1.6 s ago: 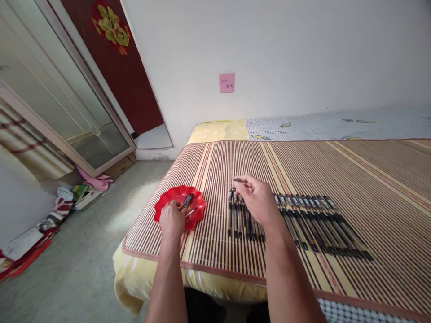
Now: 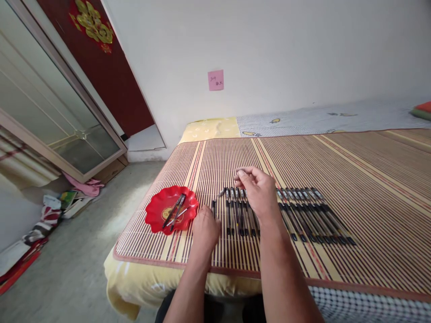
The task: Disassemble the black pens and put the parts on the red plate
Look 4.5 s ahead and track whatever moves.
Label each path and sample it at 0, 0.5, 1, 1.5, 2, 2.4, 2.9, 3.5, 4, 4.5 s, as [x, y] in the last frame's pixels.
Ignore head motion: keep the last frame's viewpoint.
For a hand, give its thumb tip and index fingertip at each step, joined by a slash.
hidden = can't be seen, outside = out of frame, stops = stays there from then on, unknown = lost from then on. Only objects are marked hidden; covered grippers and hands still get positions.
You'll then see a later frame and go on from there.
black pen: [213, 208] [212, 208] [208, 196] [206, 200] [211, 199] [213, 199] [213, 200] [214, 200] [215, 200] [218, 201]
pen ink refill: hidden hidden [217, 196] [219, 194] [237, 175] [243, 172] [245, 171] [243, 173] stops
left hand: [212, 219]/[211, 214] [211, 219]/[210, 216] [217, 206]/[213, 210] [217, 201]/[215, 205] [215, 199]/[223, 205] [217, 202]/[225, 205] [217, 202]/[225, 206] [217, 203]/[225, 206] [217, 204]/[224, 207] [221, 205]/[226, 207]
right hand: [239, 171]/[235, 172] [236, 171]/[233, 173] [221, 185]/[221, 186] [215, 187]/[220, 189] [237, 168]/[238, 171] [246, 164]/[246, 169] [249, 164]/[248, 168] [248, 165]/[246, 169] [248, 165]/[245, 168] [244, 168]/[239, 169]

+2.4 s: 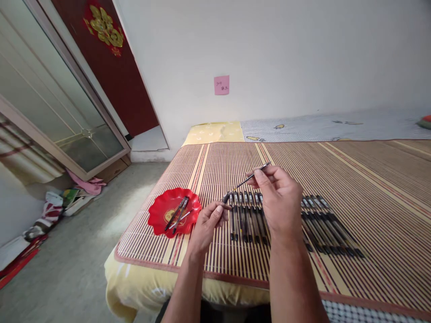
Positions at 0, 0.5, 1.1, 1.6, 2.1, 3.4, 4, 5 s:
right hand: [255, 169]/[254, 174] [258, 169]/[256, 174] [257, 170]/[254, 174] [257, 170]/[254, 173] [253, 173]/[247, 173] [233, 187]/[229, 188] [233, 184]/[232, 187] [234, 183]/[230, 185]

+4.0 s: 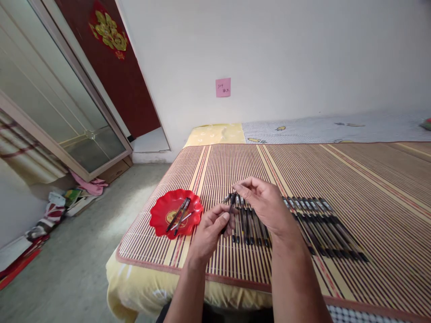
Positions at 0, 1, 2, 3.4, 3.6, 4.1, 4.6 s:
black pen: [228, 213] [229, 211] [230, 213] [203, 197] [203, 197] stops
left hand: [230, 212]/[235, 211] [231, 212]/[235, 212] [238, 218]/[231, 214] [208, 203]/[204, 202] [208, 202]/[204, 202] [208, 202]/[205, 203] [209, 202]/[211, 202]
right hand: [235, 186]/[233, 188] [236, 185]/[232, 187] [231, 189]/[234, 195] [230, 199]/[222, 195] [229, 205]/[220, 201] [222, 205]/[221, 207] unknown

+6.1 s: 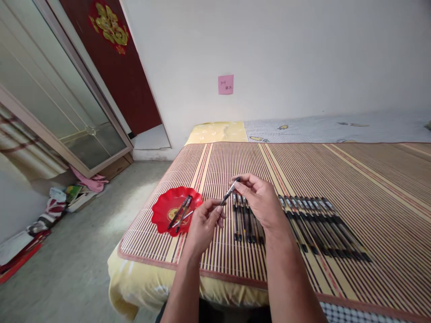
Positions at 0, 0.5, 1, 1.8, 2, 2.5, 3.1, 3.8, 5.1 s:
black pen: [226, 196] [227, 198] [187, 200] [184, 206] [185, 205] [181, 211] stops
black pen: [236, 224] [236, 224] [236, 224] [236, 224] [236, 224] [236, 224] [236, 224] [231, 215] [219, 200]
left hand: [224, 205]/[224, 205] [230, 206]/[227, 208] [188, 207]/[187, 209] [173, 213]/[177, 208] [175, 210]/[178, 206] [222, 210]/[222, 204] [233, 220]/[231, 205] [218, 222]/[219, 215] [225, 204]/[222, 202]
right hand: [232, 183]/[231, 181] [225, 188]/[227, 190] [228, 191]/[228, 190] [228, 191]/[227, 192] [235, 186]/[233, 188] [271, 168]/[266, 171] [274, 168]/[268, 170] [267, 170]/[261, 172] [225, 190]/[230, 194]

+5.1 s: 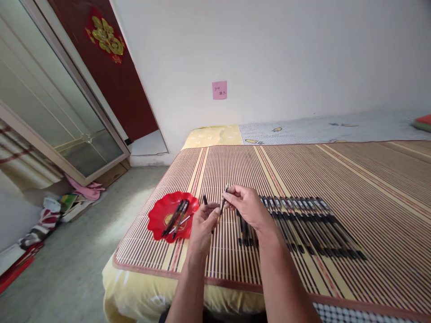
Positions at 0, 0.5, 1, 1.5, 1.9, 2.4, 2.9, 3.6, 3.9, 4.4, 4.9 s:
black pen: [206, 205] [211, 208] [216, 210] [224, 212] [220, 213] [222, 212] [223, 213] [222, 220] [220, 221] [227, 220] [225, 219]
pen ink refill: [224, 200] [227, 199] [239, 188] [244, 184] [242, 185] [243, 184] [233, 190] hidden hidden hidden hidden
left hand: [220, 208]/[218, 206] [227, 213]/[222, 211] [216, 204]/[228, 208] [224, 208]/[234, 210] [222, 208]/[230, 210] [224, 210]/[231, 210] [225, 210]/[232, 210] [226, 210]/[234, 211] stops
right hand: [220, 194]/[225, 198] [227, 187]/[225, 190] [238, 180]/[238, 187] [245, 175]/[242, 181] [243, 178]/[240, 182] [244, 176]/[241, 181] [231, 187]/[228, 191] [228, 193]/[223, 196] [223, 195]/[226, 197] [226, 193]/[223, 196] [226, 190]/[227, 194]

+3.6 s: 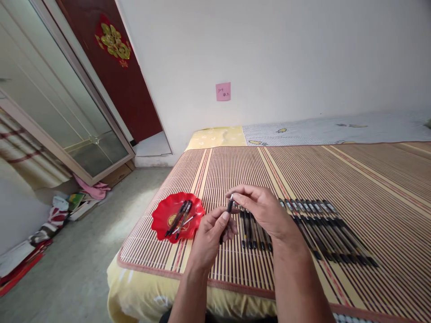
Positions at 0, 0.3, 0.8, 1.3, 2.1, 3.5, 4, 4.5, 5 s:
black pen: [226, 220] [226, 222] [229, 221] [228, 220] [228, 222] [212, 203] [208, 206] [209, 210] [219, 206]
pen cap: hidden hidden hidden hidden hidden [234, 203] [226, 213] [232, 200] [240, 183]
left hand: [229, 211]/[238, 212] [230, 212]/[238, 213] [233, 212]/[240, 215] [232, 211]/[238, 214] [232, 211]/[237, 215] [218, 205]/[216, 206] [213, 205]/[213, 207] [211, 203]/[219, 208] [221, 205]/[225, 210]
right hand: [232, 194]/[227, 197] [227, 196]/[230, 198] [230, 194]/[226, 197] [230, 191]/[230, 195] [228, 195]/[231, 197] [235, 193]/[227, 192] [231, 205]/[227, 208] unknown

